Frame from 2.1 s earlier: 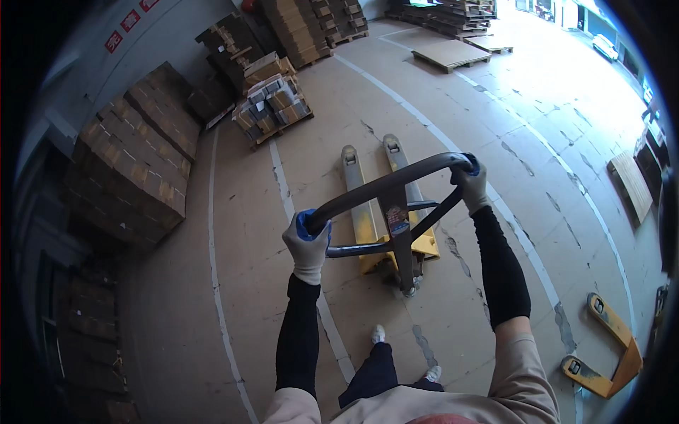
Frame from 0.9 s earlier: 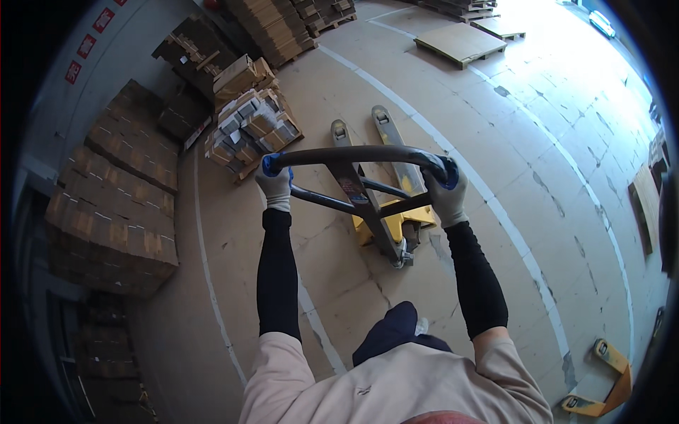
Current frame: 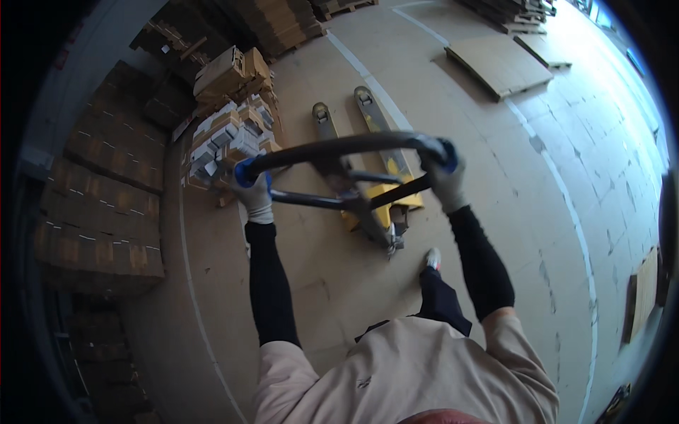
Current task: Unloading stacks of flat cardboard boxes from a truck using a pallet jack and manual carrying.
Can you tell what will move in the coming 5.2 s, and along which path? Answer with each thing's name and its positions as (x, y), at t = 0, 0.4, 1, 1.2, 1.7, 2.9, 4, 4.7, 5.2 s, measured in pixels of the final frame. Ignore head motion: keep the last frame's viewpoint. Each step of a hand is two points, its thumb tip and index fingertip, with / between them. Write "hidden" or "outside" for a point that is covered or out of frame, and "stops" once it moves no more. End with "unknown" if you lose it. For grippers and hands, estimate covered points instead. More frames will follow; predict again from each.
yellow pallet jack with black handle: (377, 196) (371, 106) (340, 34) (336, 26) (313, 10) (276, 7) (270, 7) stops
left hand: (260, 160)/(256, 163) (259, 98)/(256, 100) (259, 48)/(257, 47) (256, 44)/(253, 41) (248, 29)/(246, 27) (244, 7)/(241, 10) (241, 4)/(239, 7) stops
right hand: (419, 155)/(422, 145) (386, 78)/(388, 70) (346, 19)/(347, 15) (335, 9)/(336, 6) outside outside outside stops

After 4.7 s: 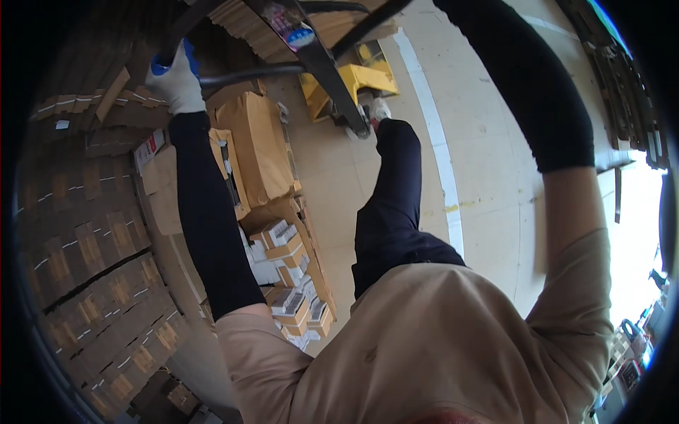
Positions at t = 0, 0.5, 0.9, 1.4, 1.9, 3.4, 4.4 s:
yellow pallet jack with black handle: (344, 85) (335, 77) (312, 39) (316, 63) (334, 90) (344, 77) (345, 76)
left hand: (182, 34)/(178, 42) (188, 35)/(182, 44) (183, 29)/(177, 31) (326, 218)/(306, 204) (393, 268)/(385, 263) (402, 263)/(394, 261) (398, 269)/(392, 262)
right hand: outside outside outside (412, 199)/(419, 178) (428, 255)/(432, 250) (431, 254)/(434, 251) (426, 257)/(428, 249)

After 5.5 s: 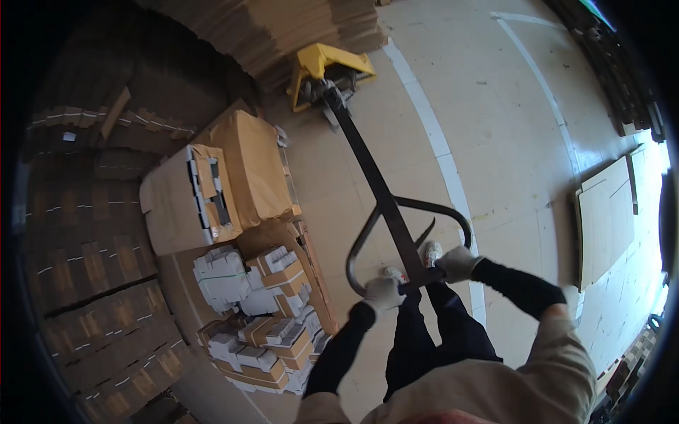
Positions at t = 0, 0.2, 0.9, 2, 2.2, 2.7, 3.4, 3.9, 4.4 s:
yellow pallet jack with black handle: (329, 83) (339, 78) (347, 76) (322, 85) (329, 89) (344, 80) (337, 87) (367, 120) (398, 188)
tall stack of flat cardboard on a pallet: (281, 26) (281, 26) (281, 26) (281, 26) (281, 26) (281, 26) (281, 26) outside (314, 15)
left hand: (403, 291)/(392, 285) (336, 220)/(319, 199) (412, 279)/(406, 271) (412, 285)/(403, 280) (411, 288)/(403, 284) (252, 64)/(223, 63) (414, 280)/(406, 278) (401, 242)/(389, 240) (473, 272)/(463, 263)
right hand: (440, 275)/(446, 267) (406, 177)/(406, 151) (442, 267)/(442, 257) (437, 271)/(444, 263) (435, 274)/(441, 266) (317, 31)/(331, 0) (438, 277)/(438, 263) (441, 227)/(442, 215) (501, 248)/(507, 234)

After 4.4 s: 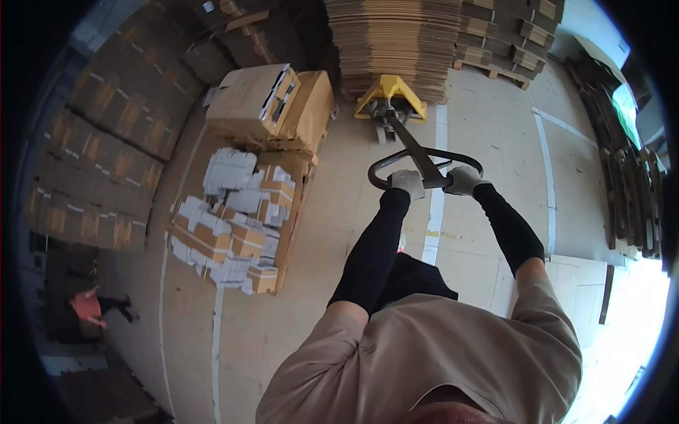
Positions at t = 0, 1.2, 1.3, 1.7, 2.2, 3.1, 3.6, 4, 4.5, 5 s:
yellow pallet jack with black handle: (390, 108) (431, 319) (431, 340) (407, 405) outside outside outside hidden outside hidden
tall stack of flat cardboard on a pallet: (395, 40) (428, 142) (436, 161) (440, 236) (410, 290) (234, 346) hidden hidden hidden hidden
left hand: (419, 189)/(414, 185) (421, 378)/(416, 367) (420, 391)/(416, 381) outside/(409, 421) outside outside outside unknown
right hand: (445, 191)/(453, 186) (449, 371)/(454, 362) (448, 384)/(454, 376) outside/(445, 418) outside outside outside unknown

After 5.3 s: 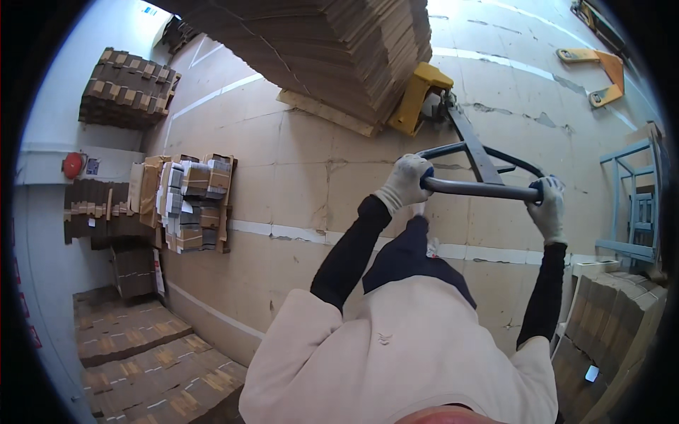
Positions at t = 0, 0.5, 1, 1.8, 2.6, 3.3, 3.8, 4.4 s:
yellow pallet jack with black handle: (431, 100) (434, 120) (414, 133) (500, 247) (535, 181) (354, 240) (285, 211) (225, 153)
tall stack of flat cardboard on a pallet: (329, 51) (309, 14) outside outside hidden (286, 82) (223, 88) (200, 52)
left hand: (429, 185)/(428, 177) (386, 195)/(384, 186) (290, 244)/(275, 238) (345, 195)/(321, 157) (392, 296)/(382, 293) (423, 273)/(393, 268) (311, 223)/(276, 209) (185, 146)/(175, 138)
right hand: (532, 194)/(538, 190) (513, 247)/(525, 242) (411, 352)/(436, 349) (592, 133)/(592, 120) (482, 39)/(482, 34) (457, 22)/(456, 27) (350, 33)/(363, 32) outside

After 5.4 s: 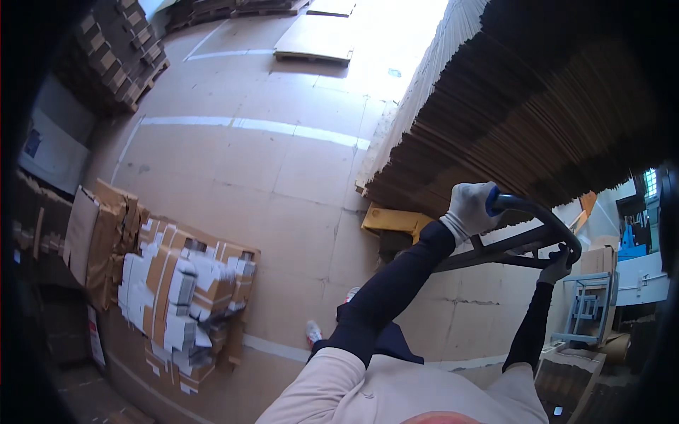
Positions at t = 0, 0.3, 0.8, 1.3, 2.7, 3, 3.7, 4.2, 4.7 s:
yellow pallet jack with black handle: (408, 231) (423, 188) (436, 133) (440, 92) (474, 39) (479, 61) (475, 66) (490, 60) (494, 57)
tall stack of flat cardboard on a pallet: (515, 111) (522, 75) (502, 60) (489, 37) (497, 2) (506, 18) (498, 16) (506, 22) (504, 16)
left hand: (502, 207)/(495, 200) (504, 147)/(493, 144) (493, 84)/(487, 82) (490, 59)/(485, 55) (465, 17)/(465, 17) (448, 6)/(448, 7) outside/(440, 3) (461, 5)/(460, 7) (460, 3)/(458, 4)
right hand: (567, 248)/(563, 245) (568, 211)/(565, 208) (557, 144)/(557, 144) (546, 106)/(545, 107) (511, 53)/(513, 53) (493, 35)/(495, 39) (478, 24)/(479, 26) (493, 28)/(495, 30) (499, 26)/(500, 27)

